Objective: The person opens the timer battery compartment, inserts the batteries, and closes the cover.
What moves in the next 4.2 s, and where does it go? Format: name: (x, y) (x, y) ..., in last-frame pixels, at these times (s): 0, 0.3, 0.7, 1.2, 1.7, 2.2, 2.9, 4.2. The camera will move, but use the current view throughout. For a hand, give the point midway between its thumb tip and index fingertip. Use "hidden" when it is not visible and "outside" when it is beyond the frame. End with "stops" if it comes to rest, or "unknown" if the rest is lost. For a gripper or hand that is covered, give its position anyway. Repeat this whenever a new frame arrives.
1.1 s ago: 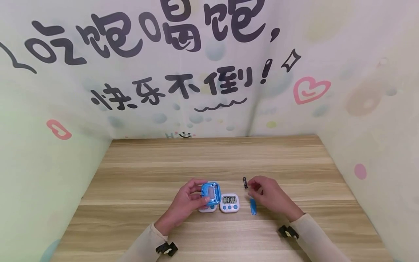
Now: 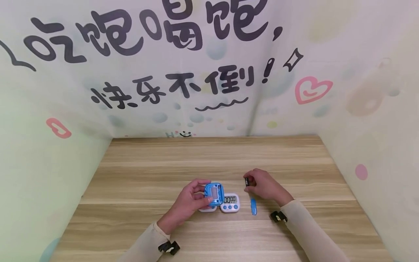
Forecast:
blue digital timer: (214, 194) (215, 195) (217, 195) (220, 193) (221, 193) (221, 195) (223, 198) (218, 195)
black battery: (247, 182) (245, 180) (240, 179) (234, 184) (227, 194) (227, 195) (228, 196) (224, 194)
right hand: (243, 184) (242, 182) (237, 180) (230, 185) (224, 195) (225, 193) (224, 197) (243, 193)

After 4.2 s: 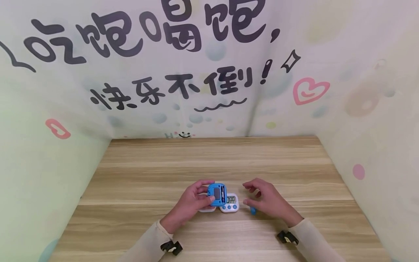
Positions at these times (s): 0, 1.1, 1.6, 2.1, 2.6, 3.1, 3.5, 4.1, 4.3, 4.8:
blue battery cover: (253, 210) (253, 206) (247, 197) (236, 192) (231, 193) (229, 195) (230, 197) (229, 197) (228, 197) (226, 193)
right hand: (242, 194) (249, 207) (245, 199) (235, 189) (229, 190) (228, 192) (226, 194) (224, 195) (224, 194) (224, 189)

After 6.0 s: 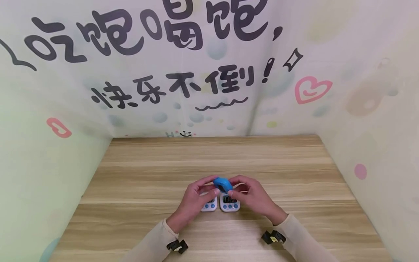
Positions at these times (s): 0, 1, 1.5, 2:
blue digital timer: (223, 185) (215, 187) (196, 191) (186, 199)
left hand: (218, 183) (211, 186) (195, 190) (184, 200)
right hand: (226, 188) (217, 188) (199, 191) (188, 199)

